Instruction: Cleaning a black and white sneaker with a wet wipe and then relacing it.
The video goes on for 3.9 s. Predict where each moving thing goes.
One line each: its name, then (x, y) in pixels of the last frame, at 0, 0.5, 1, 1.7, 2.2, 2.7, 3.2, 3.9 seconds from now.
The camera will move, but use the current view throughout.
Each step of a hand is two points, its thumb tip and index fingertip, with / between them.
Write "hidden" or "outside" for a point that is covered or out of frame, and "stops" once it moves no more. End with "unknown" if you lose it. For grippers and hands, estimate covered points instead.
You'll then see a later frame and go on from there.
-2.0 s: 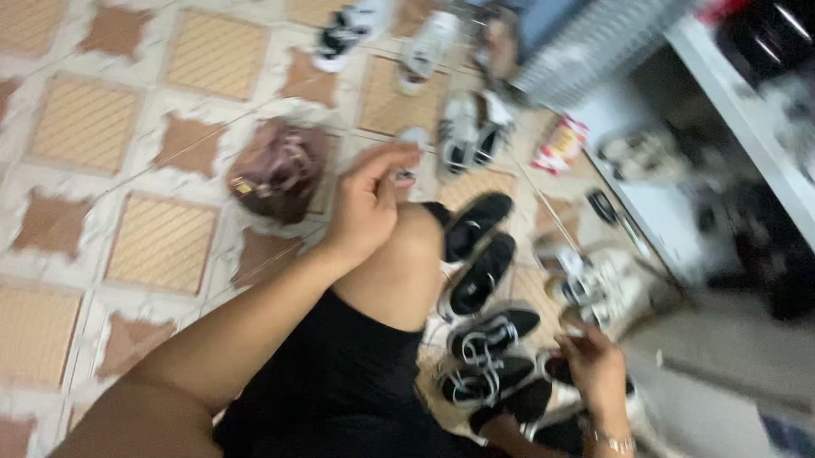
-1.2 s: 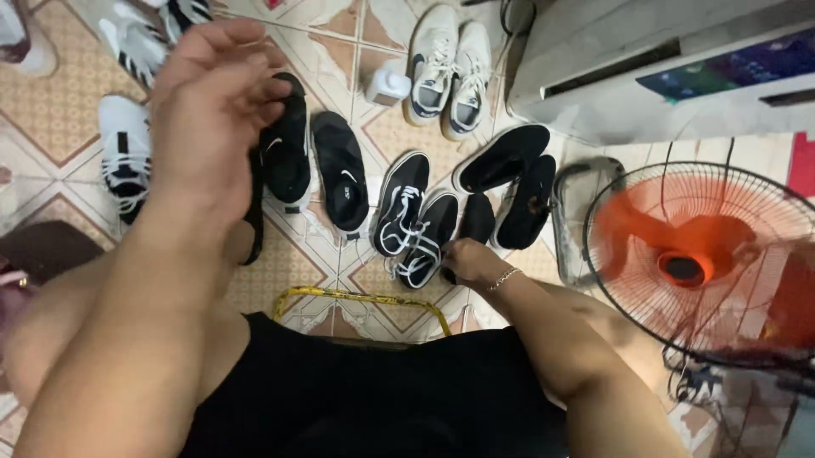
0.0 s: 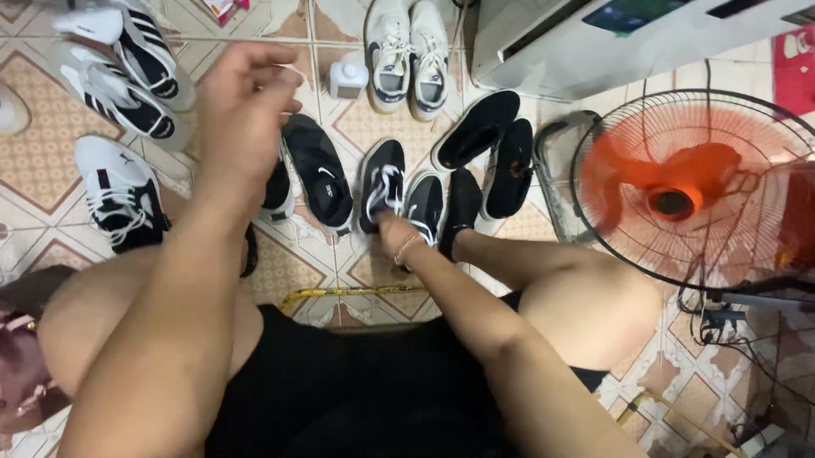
black and white laced sneaker: (382, 187) (271, 336) outside outside outside outside (217, 449) outside
left hand: (293, 75)/(292, 58) (333, 404)/(148, 285) outside outside outside outside (247, 432)/(240, 428) outside
right hand: (378, 240)/(378, 221) (353, 424)/(325, 434) outside outside outside (341, 358)/(329, 345) (279, 382)/(273, 379) (287, 425)/(281, 419)

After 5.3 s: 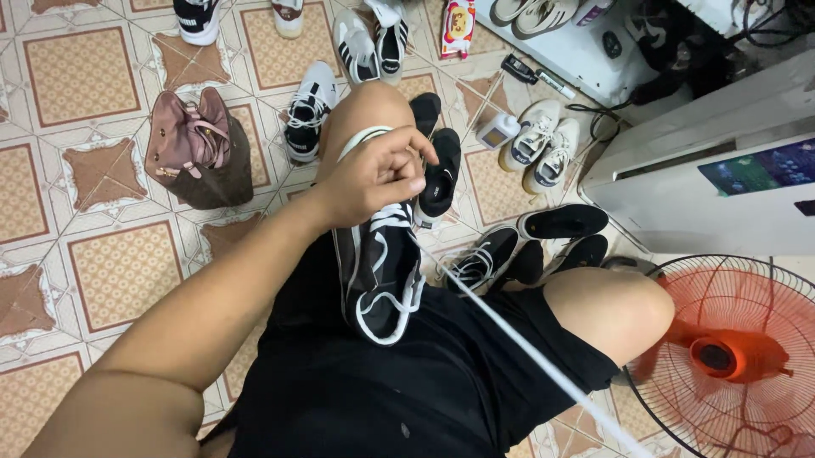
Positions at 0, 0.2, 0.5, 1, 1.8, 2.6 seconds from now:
black and white laced sneaker: (379, 239) (379, 239) (379, 239) (379, 239) (366, 226) (372, 222)
left hand: (423, 183)/(430, 163) (423, 208)/(431, 200) (405, 331)/(431, 304) (330, 233)/(333, 225) (334, 215)/(303, 197) (371, 296)/(360, 267)

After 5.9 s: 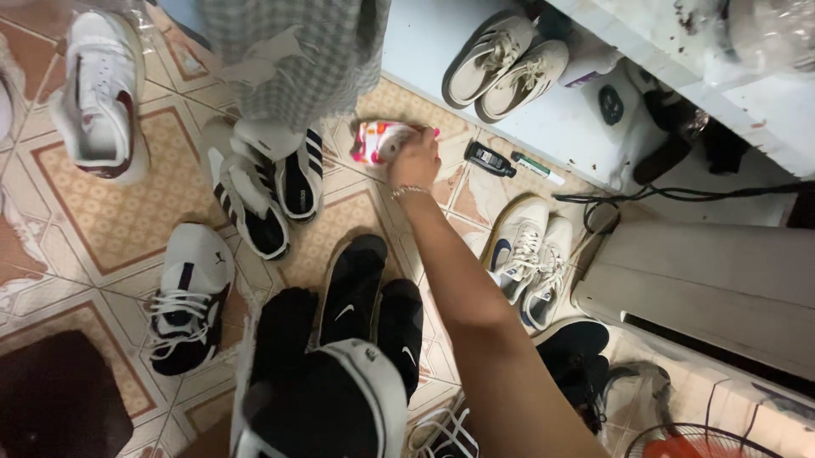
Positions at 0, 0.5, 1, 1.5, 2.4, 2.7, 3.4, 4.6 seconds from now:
black and white laced sneaker: (334, 401) outside outside outside outside outside outside outside
white wet wipe: hidden (555, 289) outside outside outside outside outside outside
red and white wet wipe packet: (386, 141) (398, 179) (398, 179) (398, 179) (398, 179) (398, 179) hidden hidden
left hand: (341, 456)/(336, 432) outside outside outside outside outside outside outside
right hand: (395, 155)/(417, 135) (570, 293)/(592, 291) outside outside outside outside outside outside

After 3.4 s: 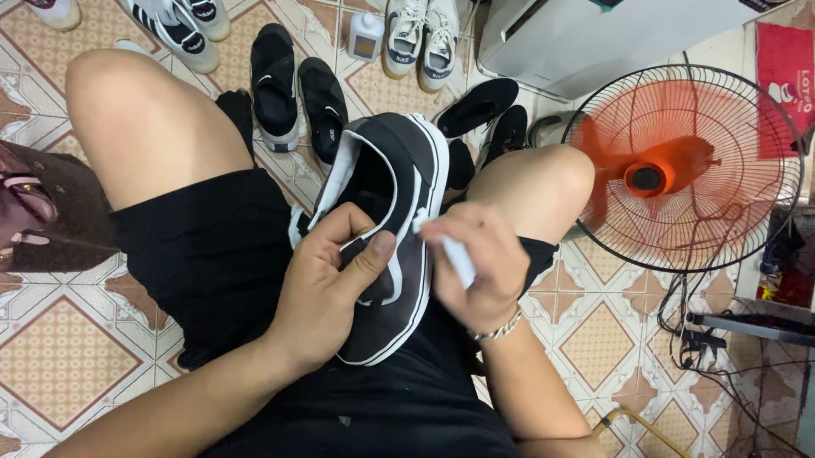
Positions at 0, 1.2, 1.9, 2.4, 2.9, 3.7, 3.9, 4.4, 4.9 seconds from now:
white wet wipe: (446, 248) (420, 278) (468, 233) (492, 236) (473, 275) (411, 254) (426, 245) (445, 231) (436, 238)
left hand: (387, 239)/(381, 260) (390, 238)/(383, 260) (383, 231)/(391, 221) (387, 259)/(400, 219) (379, 284)/(388, 213) (381, 249)/(397, 224) (385, 252)/(403, 228) stops
right hand: (438, 232)/(432, 221) (400, 260)/(397, 251) (456, 217)/(464, 207) (495, 226)/(498, 216) (493, 258)/(473, 260) (422, 256)/(412, 240) (441, 235)/(434, 223) (452, 233)/(438, 220) (442, 248)/(426, 239)

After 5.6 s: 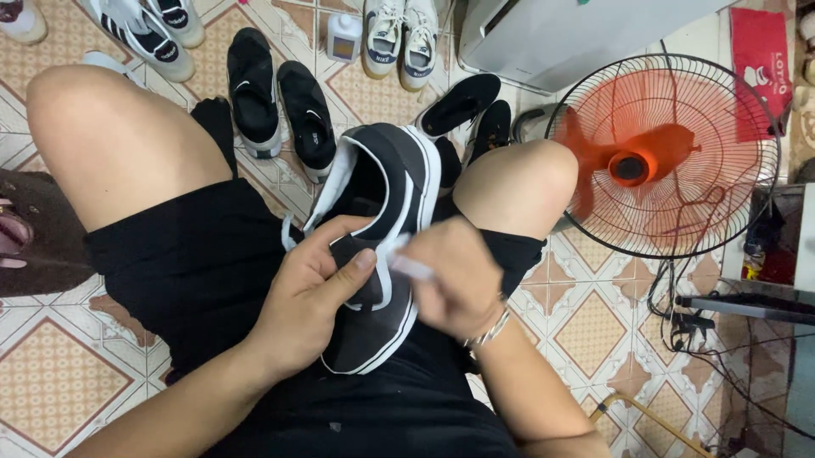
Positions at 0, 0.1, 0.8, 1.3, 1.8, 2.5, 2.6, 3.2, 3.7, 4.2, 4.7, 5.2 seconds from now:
black and white laced sneaker: (376, 244) (385, 247) (403, 263) (427, 246) (420, 202) (463, 198) (468, 205) (400, 229) (398, 239) (394, 239) (389, 240) (400, 244)
white wet wipe: (405, 261) (400, 271) (503, 207) hidden hidden (481, 241) (505, 252) (430, 274) (444, 268) (433, 285) (421, 293) (452, 258)
left hand: (372, 256)/(388, 229) (373, 256)/(388, 231) (390, 288)/(407, 258) (365, 297)/(405, 276) (406, 279)/(425, 247) (441, 310)/(442, 266) (445, 314)/(448, 273) (433, 305)/(436, 283) (428, 311)/(434, 286) (409, 310)/(430, 287) (392, 307)/(412, 285) (407, 307)/(423, 276)
right hand: (432, 247)/(417, 237) (421, 259)/(407, 250) (496, 210)/(489, 208) (485, 228)/(481, 199) (466, 186)/(409, 198) (493, 235)/(472, 228) (527, 246)/(505, 233) (438, 271)/(438, 261) (446, 266)/(441, 262) (425, 297)/(421, 292) (432, 286)/(429, 279) (452, 254)/(451, 252)

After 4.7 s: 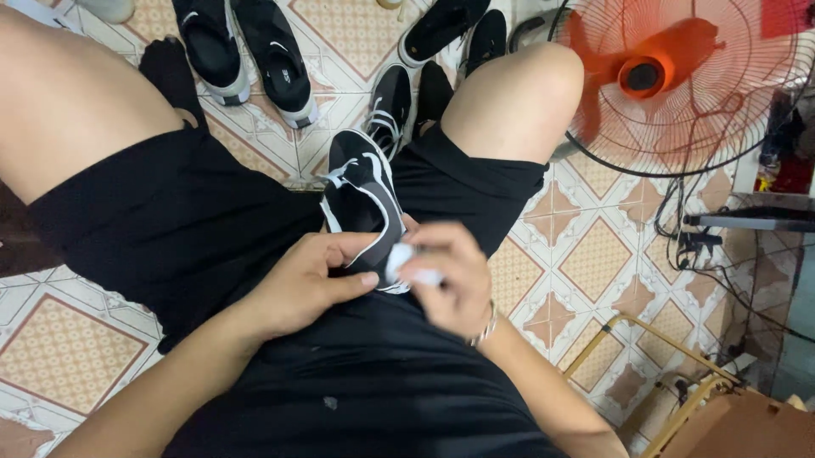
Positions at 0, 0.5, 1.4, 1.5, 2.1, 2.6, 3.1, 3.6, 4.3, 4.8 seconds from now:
black and white laced sneaker: (367, 210) (378, 214) (401, 169) (398, 175) (376, 183) (378, 197) (387, 179) (249, 143) (148, 230) (98, 261)
white wet wipe: (407, 266) (441, 223) (442, 249) (448, 241) (364, 300) (384, 266) (411, 303) hidden hidden hidden
left hand: (376, 284)/(398, 257) (392, 285)/(408, 248) (391, 326)/(382, 266) (378, 324)/(376, 266) (350, 331)/(355, 267) (357, 329)/(364, 267) (369, 328)/(354, 309) (277, 273)/(293, 219) (128, 273)/(105, 272) outside
right hand: (419, 257)/(415, 251) (440, 218)/(439, 216) (446, 243)/(437, 239) (455, 235)/(443, 232) (382, 307)/(364, 303) (391, 277)/(377, 271) (405, 290)/(402, 293) (299, 212)/(287, 139) (229, 268)/(195, 180) (233, 269)/(191, 191)

